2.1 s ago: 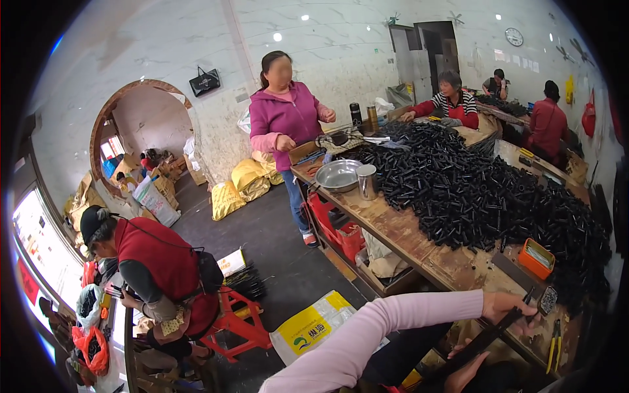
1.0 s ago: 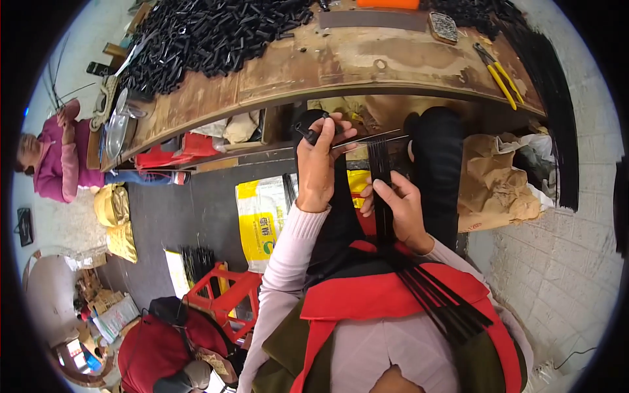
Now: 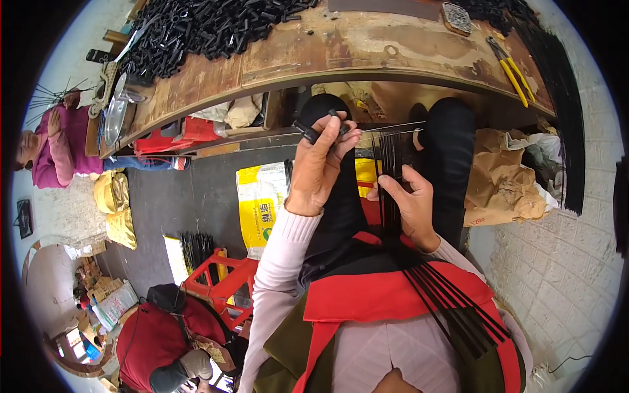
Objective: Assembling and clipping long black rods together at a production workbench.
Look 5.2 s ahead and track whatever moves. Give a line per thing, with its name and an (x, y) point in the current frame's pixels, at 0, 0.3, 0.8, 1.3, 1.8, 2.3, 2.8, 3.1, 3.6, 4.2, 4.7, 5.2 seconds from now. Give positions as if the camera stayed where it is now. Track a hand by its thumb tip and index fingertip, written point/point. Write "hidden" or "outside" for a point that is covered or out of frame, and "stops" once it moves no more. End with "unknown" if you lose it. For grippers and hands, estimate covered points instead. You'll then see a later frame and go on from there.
long black plastic sleeve: (306, 131) (319, 130) (327, 125) (329, 126) (319, 135) (322, 142) (332, 140) (335, 146) (338, 151) (365, 108) (359, 106) (357, 97)
short black plastic cap: (334, 116) (351, 119) (354, 117) (359, 118) (357, 129) (355, 125) (359, 124) (361, 126) (364, 125) hidden hidden hidden
left hand: (331, 121)/(342, 117) (345, 123)/(355, 120) (353, 124)/(354, 123) (357, 124)/(355, 125) (347, 130)/(353, 125) (358, 142)/(355, 125) (356, 141)/(358, 124) (355, 141)/(365, 129) (355, 140)/(371, 134) (361, 118)/(374, 102) (355, 104)/(362, 100) (354, 102)/(354, 95)
right hand: (382, 178)/(377, 173) (378, 179)/(376, 175) (378, 177)/(376, 172) (377, 177)/(375, 170) (374, 177)/(373, 171) (375, 168)/(372, 160) (378, 163)/(370, 159) (379, 164)/(371, 160) (379, 164)/(368, 153) (380, 166)/(370, 141) (378, 168)/(367, 143) (377, 161)/(368, 137)

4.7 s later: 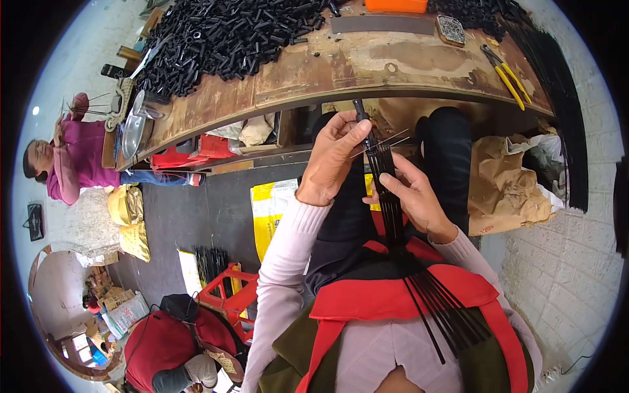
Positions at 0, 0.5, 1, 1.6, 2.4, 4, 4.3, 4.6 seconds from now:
bundle of long black rods: (393, 226) (394, 215) (393, 208) (395, 204) (397, 227) (398, 224) (393, 207) (361, 175)
long black plastic sleeve: (364, 120) (362, 112) (367, 119) (376, 121) (371, 126) (368, 126) (363, 118) (341, 122)
left hand: (359, 119)/(367, 114) (359, 117)/(360, 110) (366, 128)/(366, 119) (377, 132)/(373, 118) (368, 132)/(372, 121) (368, 153)/(355, 125) (365, 152)/(362, 136) (354, 167)/(344, 143)
right hand: (383, 178)/(374, 155) (383, 171)/(374, 149) (386, 175)/(376, 160) (391, 176)/(383, 163) (390, 183)/(379, 162) (388, 178)/(374, 163) (385, 170)/(370, 157) (370, 175)/(361, 154)

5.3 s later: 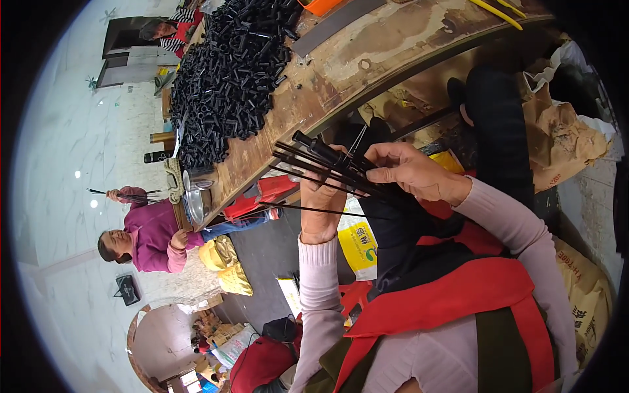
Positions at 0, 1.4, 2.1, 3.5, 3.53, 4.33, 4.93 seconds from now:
bundle of long black rods: (354, 183) (352, 192) (354, 180) (362, 155) (367, 165) (357, 179) (359, 165)
long black plastic sleeve: (317, 148) (315, 141) (319, 131) (348, 115) (343, 116) (327, 137) (340, 135)
left hand: (340, 179)/(335, 148) (348, 173)/(342, 159) (359, 158)/(352, 148) (378, 147)/(375, 136) (376, 149)/(374, 137) (362, 160)/(370, 152) (377, 153)/(388, 147)
right hand: (368, 176)/(364, 170) (365, 179)/(361, 165) (372, 164)/(368, 156) (391, 157)/(391, 150) (389, 154)/(390, 148) (371, 163)/(353, 156) (396, 166)/(383, 162)

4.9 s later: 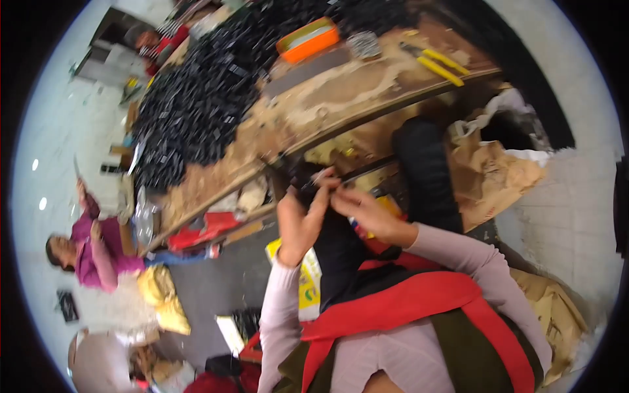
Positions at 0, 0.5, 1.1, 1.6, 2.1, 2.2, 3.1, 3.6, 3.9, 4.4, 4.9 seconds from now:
bundle of long black rods: (307, 196) (351, 185) (340, 207) (321, 201) (328, 206) (328, 206) (326, 210) (330, 212) (327, 212) (318, 207) (315, 217)
yellow-handled pliers: (434, 62) (430, 57) (431, 137) (381, 198) (377, 199) (380, 198) (365, 193) (374, 210) (376, 219) (360, 212) (362, 224)
long black plastic sleeve: (293, 170) (349, 155) (335, 174) (307, 165) (317, 169) (317, 168) (317, 170) (322, 177) (324, 180) (313, 173) (314, 193)
left hand: (324, 186)/(333, 182) (359, 174)/(365, 174) (353, 200)/(354, 186) (338, 190)/(340, 174) (344, 198)/(351, 177) (343, 197)/(351, 176) (342, 202)/(349, 176) (353, 212)/(359, 185) (345, 210)/(356, 183) (335, 203)/(349, 179) (333, 227)/(340, 210)
right hand: (339, 199)/(327, 197) (434, 71)/(441, 52) (418, 133)/(417, 147) (398, 200)/(375, 175) (399, 194)/(365, 170) (400, 193)/(367, 167) (388, 182)/(356, 159) (393, 220)/(390, 191) (403, 235)/(396, 219) (392, 227)/(392, 202) (372, 202)/(406, 245)

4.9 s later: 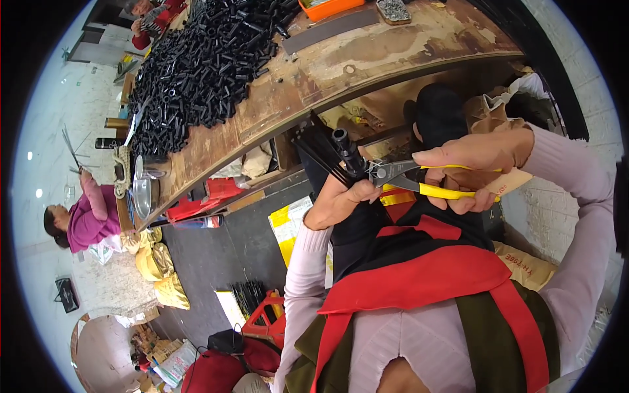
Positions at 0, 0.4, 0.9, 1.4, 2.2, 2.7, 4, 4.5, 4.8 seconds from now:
bundle of long black rods: (348, 177) (364, 170) (351, 166) (352, 167) (355, 169) (354, 165) (358, 163) stops
yellow-handled pliers: (425, 179) (435, 170) (420, 153) (420, 149) (423, 149) (419, 143) (428, 170) (428, 168) (427, 148)
long black plastic sleeve: (347, 150) (358, 131) (338, 126) (342, 128) (349, 126) (346, 122) (357, 126) stops
left hand: (370, 188)/(374, 170) (384, 166)/(381, 175) (368, 152)/(367, 148) (371, 156)/(369, 158) (378, 157)/(375, 160) (373, 153)/(372, 157) (389, 163)/(392, 140) (388, 158)/(394, 137) (391, 155)/(391, 140)
right hand: (416, 161)/(447, 210) (429, 156)/(456, 191) (418, 168)/(410, 154) (429, 152)/(397, 124) (430, 161)/(400, 128) (429, 166)/(417, 135) (447, 191)/(427, 173) (446, 191)/(430, 178) (432, 165)/(423, 141)

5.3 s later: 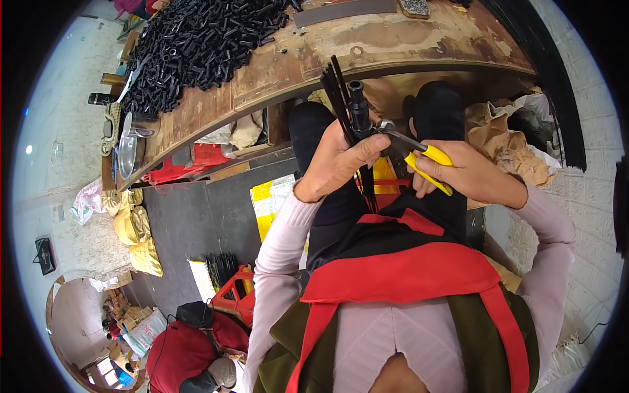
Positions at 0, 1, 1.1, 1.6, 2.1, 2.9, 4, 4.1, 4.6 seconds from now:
bundle of long black rods: (357, 142) (354, 111) (352, 113) (356, 138) (355, 151) (354, 134) (355, 142) (356, 140) (352, 136)
yellow-handled pliers: (419, 154) (412, 7) (411, 2) outside outside (432, 79) (425, 120) (425, 119) (419, 102)
long black plastic sleeve: (359, 104) (350, 78) (347, 76) (355, 95) (353, 104) (352, 89) (361, 104) (361, 104) (355, 102)
left hand: (387, 139)/(381, 128) (373, 98)/(373, 94) (372, 97)/(372, 95) (378, 122)/(378, 117) (377, 134)/(378, 127) (368, 115)/(378, 100) (345, 127)/(383, 110) (350, 126)/(383, 110) (341, 119)/(382, 102)
right hand: (418, 163)/(416, 172) (426, 9)/(422, 6) (422, 6)/(420, 4) outside outside/(425, 2) (415, 96)/(407, 96) (390, 132)/(393, 122) (390, 130)/(392, 122) (382, 126)/(389, 106)

